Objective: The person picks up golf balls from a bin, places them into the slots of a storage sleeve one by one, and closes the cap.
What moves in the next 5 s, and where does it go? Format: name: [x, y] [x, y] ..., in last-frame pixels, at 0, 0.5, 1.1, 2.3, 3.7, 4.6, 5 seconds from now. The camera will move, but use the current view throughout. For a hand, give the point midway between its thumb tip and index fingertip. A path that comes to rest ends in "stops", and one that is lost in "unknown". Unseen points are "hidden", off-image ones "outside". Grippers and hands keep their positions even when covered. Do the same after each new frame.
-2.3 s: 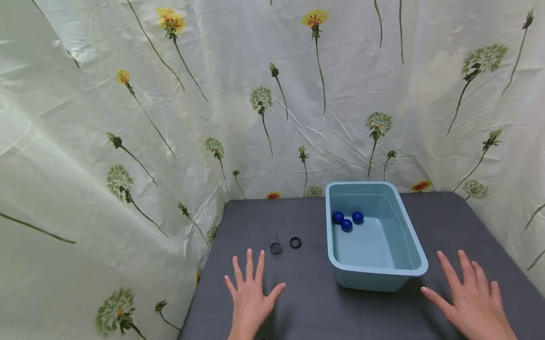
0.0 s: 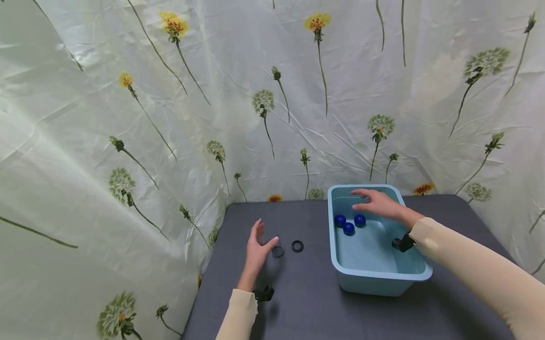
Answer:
blue golf ball: [360, 221] [360, 221] [356, 221] [357, 221] [318, 242] hidden hidden
clear plastic storage sleeve: [277, 245] [277, 245] [277, 250] [276, 258] [296, 253] stops
left hand: [266, 229] [274, 234] [276, 239] [281, 244] [308, 251] [306, 252] [304, 249]
right hand: [351, 201] [354, 213] [354, 222] [354, 225] [314, 246] [321, 226] [336, 207]

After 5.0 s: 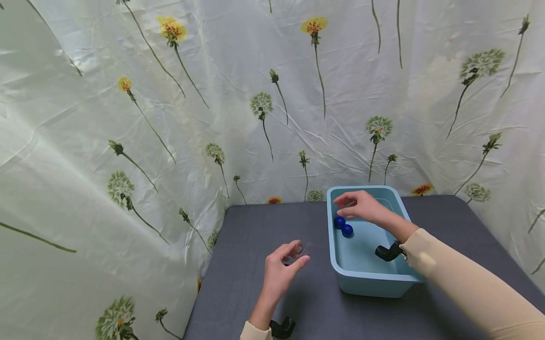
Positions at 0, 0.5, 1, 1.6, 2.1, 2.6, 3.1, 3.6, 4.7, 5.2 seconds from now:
blue golf ball: [347, 230] [347, 230] [347, 230] [346, 237] [349, 235] [350, 229] [348, 224] [336, 233] [316, 244] [313, 247]
right hand: [335, 209] [340, 212] [345, 225] [345, 237] [348, 238] [347, 232] [344, 227] [332, 236] [310, 247] [306, 250]

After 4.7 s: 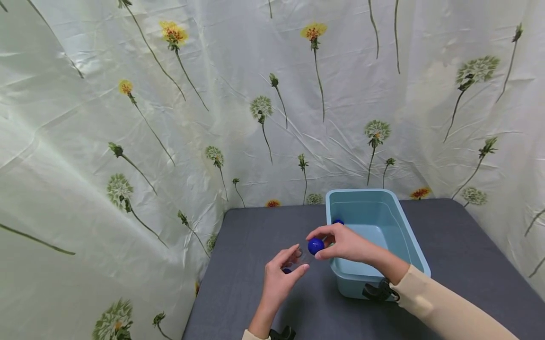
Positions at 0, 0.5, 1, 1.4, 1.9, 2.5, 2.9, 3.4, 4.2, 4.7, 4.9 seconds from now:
blue golf ball: [316, 246] [313, 249] [295, 269] [295, 268] [292, 268] [291, 268] [290, 269] [291, 267] [292, 268] [296, 269] [297, 270]
blue golf ball: [338, 224] [338, 224] [338, 224] [338, 224] [338, 224] [338, 224] [338, 224] [340, 232] [345, 233] [353, 227] [353, 227]
right hand: [309, 250] [305, 253] [311, 238] [324, 217] [328, 212] [335, 217] [338, 223] [337, 232] [343, 238] [348, 230] [348, 230]

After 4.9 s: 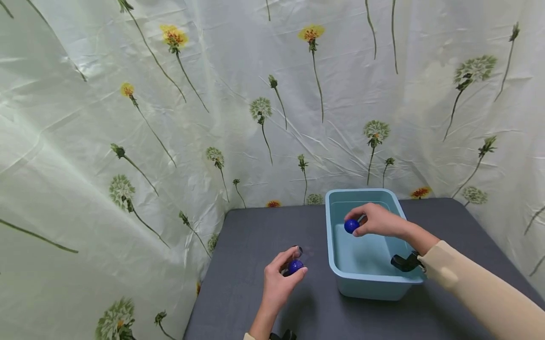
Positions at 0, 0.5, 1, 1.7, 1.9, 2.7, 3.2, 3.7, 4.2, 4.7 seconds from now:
blue golf ball: [286, 274] [290, 278] [290, 284] [280, 287] [273, 289] [247, 294] [248, 296] [251, 296] [253, 297] [257, 296]
blue golf ball: [295, 268] [299, 272] [299, 278] [288, 281] [281, 283] [251, 286] [252, 288] [254, 288] [257, 289] [261, 288]
blue golf ball: [351, 226] [338, 241] [318, 257] [297, 271] [288, 272] [255, 276] [256, 277] [258, 277] [261, 279] [266, 277]
clear plastic storage sleeve: [298, 263] [301, 268] [302, 275] [292, 277] [284, 278] [253, 282] [254, 284] [256, 284] [260, 285] [264, 284]
black round cap: [296, 251] [296, 251] [296, 251] [296, 251] [296, 251] [296, 251] [296, 251] [293, 254] [294, 265] [289, 275]
left hand: [300, 259] [304, 264] [305, 272] [296, 275] [287, 274] [254, 278] [254, 280] [257, 280] [260, 280] [264, 279]
right hand: [347, 229] [334, 244] [313, 261] [300, 266] [293, 261] [278, 251] [292, 250] [289, 254] [290, 268] [284, 278]

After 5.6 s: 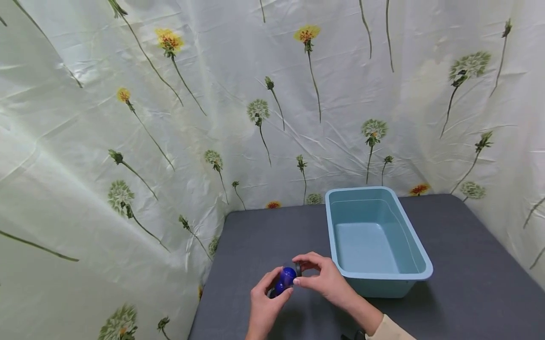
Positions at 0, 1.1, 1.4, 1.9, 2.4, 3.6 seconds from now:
blue golf ball: [288, 277] [293, 280] [293, 277] [292, 276] [280, 268] hidden
clear plastic storage sleeve: [284, 281] [289, 285] [289, 283] [290, 280] [279, 271] [280, 252]
black round cap: [298, 269] [302, 273] [300, 270] [298, 267] [283, 255] [275, 237]
left hand: [286, 278] [294, 283] [293, 280] [293, 277] [282, 265] [275, 245]
right hand: [291, 272] [293, 280] [291, 275] [291, 272] [297, 265] [386, 239]

